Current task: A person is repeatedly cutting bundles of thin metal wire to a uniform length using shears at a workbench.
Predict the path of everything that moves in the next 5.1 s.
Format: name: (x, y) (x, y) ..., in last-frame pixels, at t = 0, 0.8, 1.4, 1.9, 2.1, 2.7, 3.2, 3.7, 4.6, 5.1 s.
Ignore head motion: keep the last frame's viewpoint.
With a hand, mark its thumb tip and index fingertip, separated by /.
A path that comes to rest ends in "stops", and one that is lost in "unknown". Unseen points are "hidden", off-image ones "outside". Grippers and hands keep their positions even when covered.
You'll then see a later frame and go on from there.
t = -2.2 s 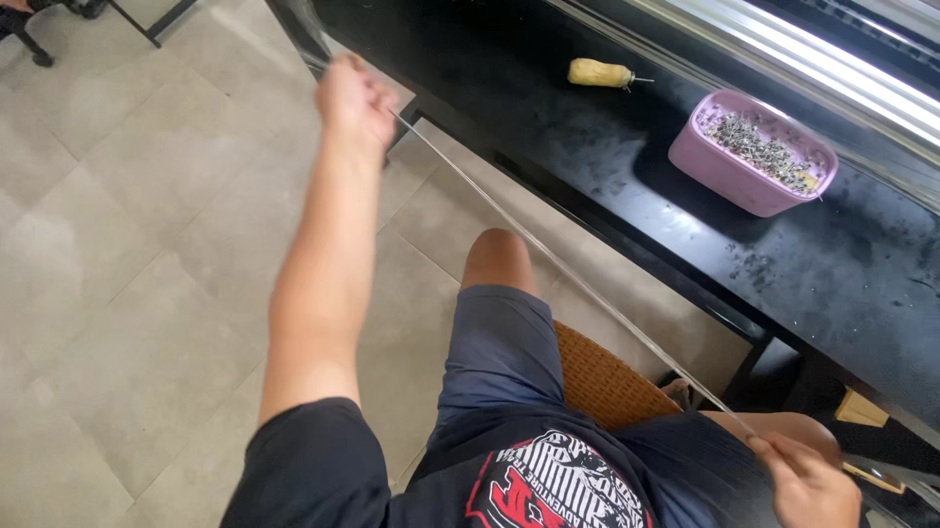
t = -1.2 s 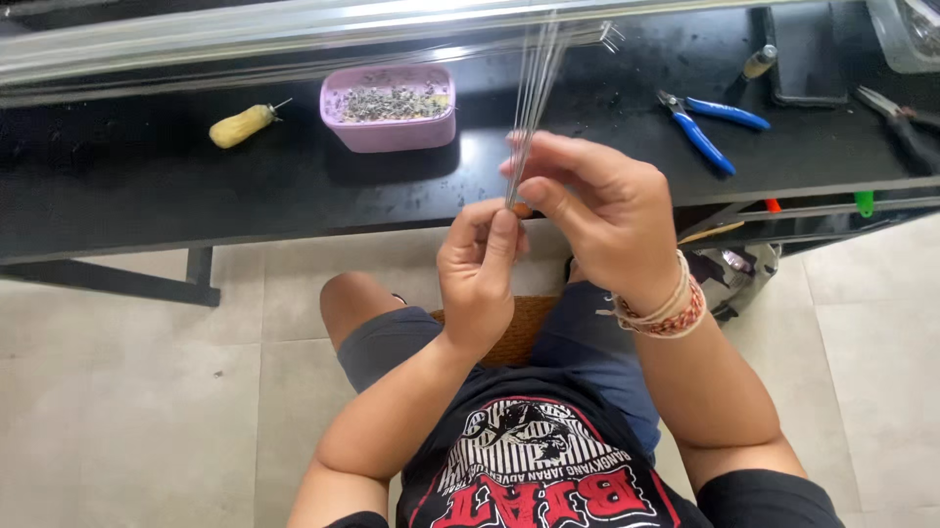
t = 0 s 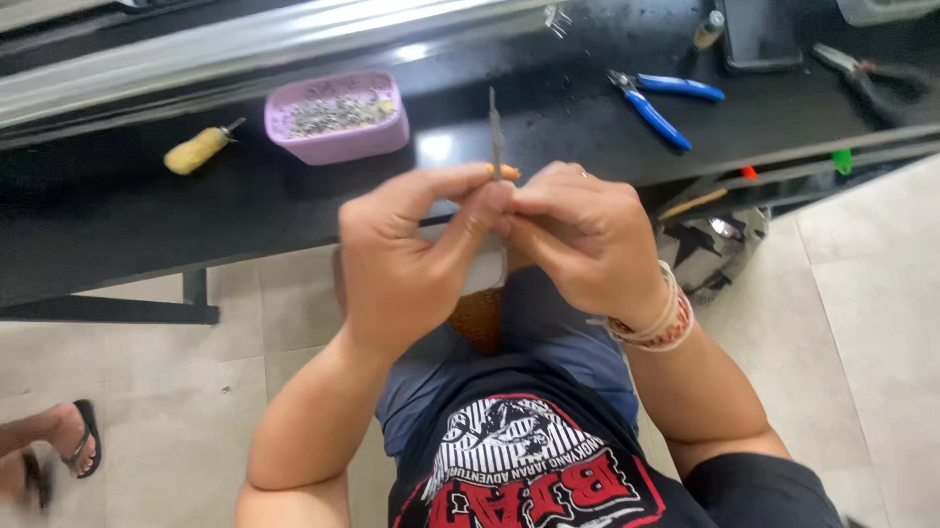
bundle of long thin metal wires: (499, 169) (470, 208) (453, 231) (449, 175) (467, 187) (448, 198) (445, 205) (426, 204) (461, 210) (427, 203)
orange-handled shears: (749, 175) (789, 186) (807, 191) (824, 161) (768, 12) (650, 107) (632, 137) (682, 112) (574, 96) (616, 129)
right hand: (495, 219)/(494, 206) (763, 148)/(754, 146) (774, 193)/(788, 191) (771, 130)/(773, 70) (742, 84)/outside (680, 98)/(541, 70) (708, 116)/(556, 70) (671, 114)/(557, 76) (445, 193)/(439, 101) (675, 114)/(532, 64)

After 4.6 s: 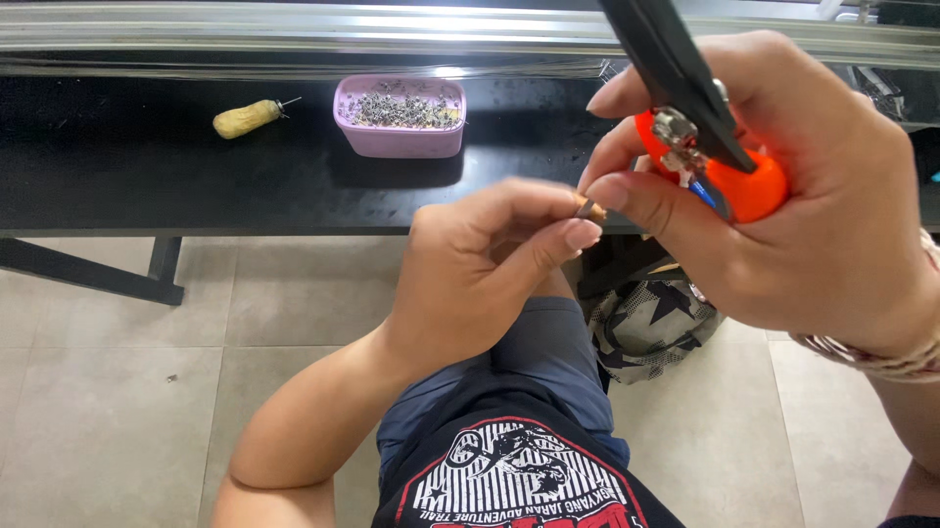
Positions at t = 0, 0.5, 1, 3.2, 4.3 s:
bundle of long thin metal wires: (585, 211) (560, 197) (569, 194) (575, 199) (557, 261)
orange-handled shears: (690, 132) (677, 175) (740, 156) (711, 169) outside
left hand: (589, 241)/(572, 188) (563, 233)/(558, 207) (571, 227)/(566, 205) (569, 234)/(563, 212) (557, 217)/(551, 195)
right hand: (591, 189)/(619, 104) (765, 166)/(657, 97) (770, 161)/(658, 107) (737, 156)/(655, 122) outside

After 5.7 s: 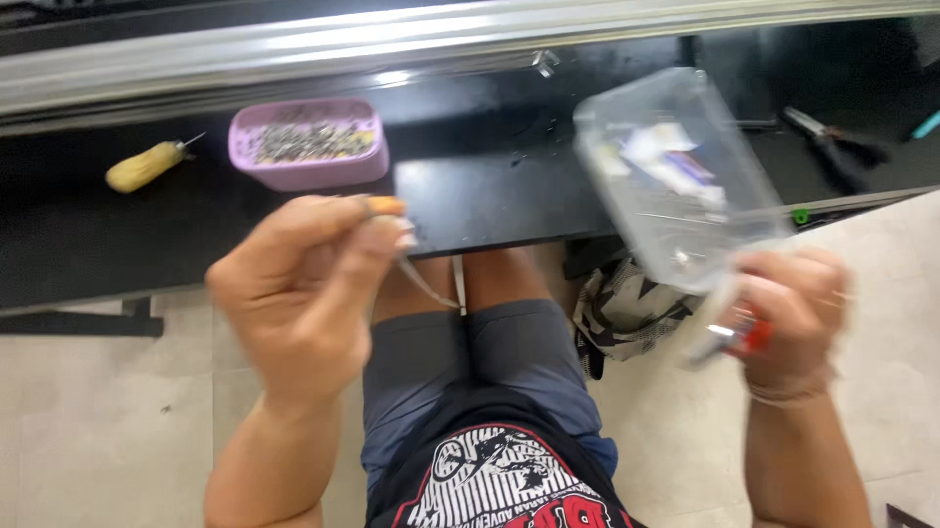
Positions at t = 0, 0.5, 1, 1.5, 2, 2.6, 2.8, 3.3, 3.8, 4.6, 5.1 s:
bundle of long thin metal wires: (433, 293) (442, 237) (470, 242) (398, 295) (432, 299) (435, 296) (434, 296) (430, 294) (428, 294) (473, 299) (480, 349)
orange-handled shears: (734, 333) (641, 262) (625, 189) (645, 277) (578, 305) (580, 310) (579, 310) (577, 309) (571, 306) (584, 285) outside
clear plastic container: (679, 176) (505, 155) (505, 155) (505, 155) (505, 155) (505, 155) (505, 155) (505, 155) (505, 155) (533, 172) (884, 126)
left hand: (387, 228)/(357, 210) (444, 257)/(435, 243) (479, 259)/(474, 221) (450, 211)/(444, 215) (514, 258)/(502, 268) (518, 253)/(502, 263) (517, 256)/(502, 262) (516, 249)/(499, 257) (512, 248)/(494, 257) (453, 280)/(445, 291) (358, 304)/(358, 305)
right hand: (758, 273)/(757, 283) (552, 270)/(570, 233) (481, 231)/(517, 177) (623, 312)/(599, 232) (562, 318)/(543, 266) (566, 315)/(547, 269) (564, 317)/(545, 271) (566, 318)/(546, 276) (563, 313)/(539, 273) (591, 269)/(579, 237) outside

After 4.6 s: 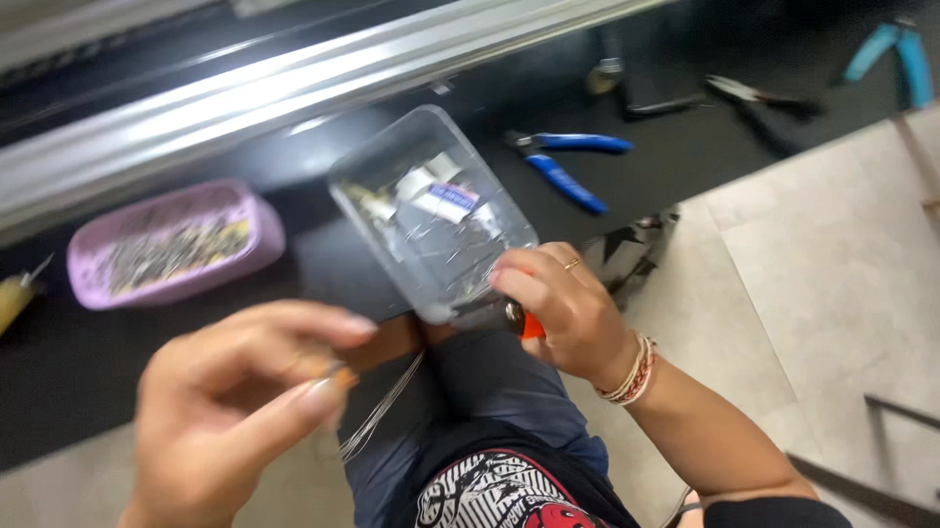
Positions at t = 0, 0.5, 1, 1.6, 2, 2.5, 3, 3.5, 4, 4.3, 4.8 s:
bundle of long thin metal wires: (379, 411) (422, 418) (405, 414) (402, 417) (417, 416) (411, 433) (356, 496) (340, 421) (371, 463) (327, 495) (306, 522)
orange-handled shears: (521, 315) (902, 151) (829, 141) (490, 409) stops
clear plastic container: (433, 213) (797, 72) outside outside outside outside outside outside hidden hidden hidden
small steel ruler: hidden hidden hidden hidden hidden (707, 266) (353, 365) (297, 416) outside outside outside
left hand: (347, 399)/(344, 410) (259, 426)/(263, 423) (261, 383)/(259, 401) (227, 395)/(224, 410) (263, 401)/(263, 416) (311, 413)/(295, 414) (353, 476)/(347, 463) (308, 495)/(291, 497) outside/(172, 491) outside outside
right hand: (517, 315)/(501, 275) (885, 132)/(921, 109) (835, 136)/(848, 101) (579, 282)/(572, 254) (717, 181)/(690, 178) (670, 293)/(664, 286) (406, 390)/(393, 374) (362, 442)/(352, 389) (343, 391)/(345, 374) (341, 480)/(357, 471) (317, 511)/(334, 511)

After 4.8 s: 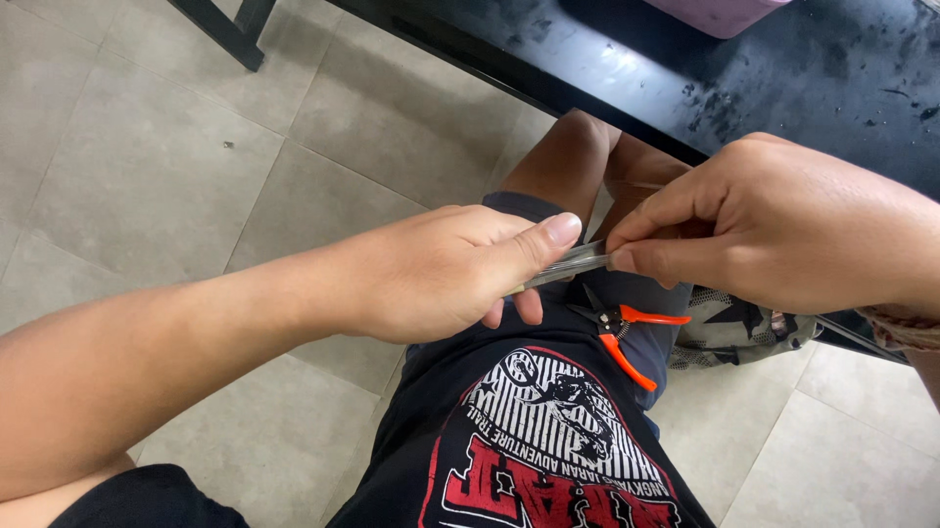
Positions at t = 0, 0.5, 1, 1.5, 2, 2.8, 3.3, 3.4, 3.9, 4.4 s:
bundle of long thin metal wires: (587, 261) (574, 263) (604, 229) (632, 219) (599, 214) (619, 229) (642, 247) (641, 247) (649, 254) (666, 233)
orange-handled shears: (614, 323) (614, 323) (614, 323) (614, 323) (614, 323) (647, 335) (618, 330) (617, 330) (619, 336) (615, 338)
small steel ruler: (517, 285) (537, 271) (532, 269) (544, 274) (483, 297) (531, 282) (574, 281) (573, 281) (575, 289) (579, 286)
left hand: (569, 220)/(566, 302) (537, 277)/(536, 314) (531, 274)/(540, 295) (564, 263)/(565, 247) (520, 266)/(536, 256) (559, 268)/(568, 282) (575, 283)/(575, 298) (575, 283)/(575, 301) (577, 292)/(579, 308) (575, 292)/(576, 311)
right hand: (630, 260)/(610, 275) (624, 266)/(618, 282) (590, 255)/(570, 247) (577, 249)/(562, 269) (595, 328)/(612, 279) (661, 363)/(641, 308) (625, 350)/(596, 299) (624, 350)/(596, 300) (617, 363)/(604, 309) (616, 361)/(609, 313)

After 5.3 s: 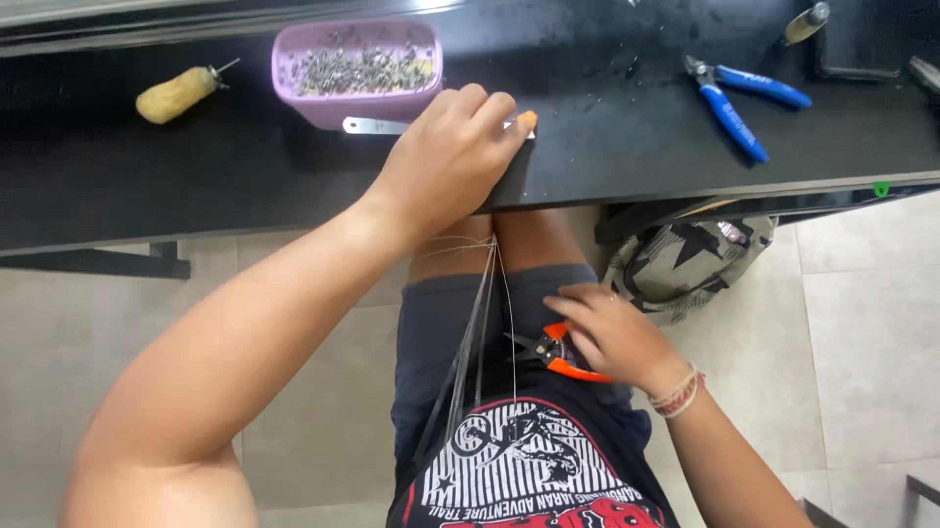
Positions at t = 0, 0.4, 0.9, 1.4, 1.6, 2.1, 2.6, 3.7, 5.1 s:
bundle of long thin metal wires: (485, 286) (495, 263) (495, 301) (549, 247) (503, 289) (524, 306) (529, 369) (580, 337) (346, 346)
small steel ruler: (419, 128) (400, 96) (258, 223) (481, 294) (454, 268) (447, 258) (451, 273) (476, 263) (354, 362)
bunch of short wire pieces: (474, 197) (494, 124) stops
left hand: (487, 130)/(506, 131) (478, 64)/(540, 11) (287, 238)/(278, 197) (533, 263)/(522, 242) (530, 259)/(520, 246) (551, 260)/(547, 228) (554, 274)/(541, 307) (566, 326)/(615, 227) (365, 349)/(379, 322)
right hand: (570, 329)/(545, 305) (484, 273)/(469, 223) (488, 278)/(477, 271) (512, 270)/(503, 287) (506, 302)/(504, 317) (544, 278)/(530, 272) (545, 293)/(524, 267) (572, 277)/(555, 244) (459, 264)/(455, 268)

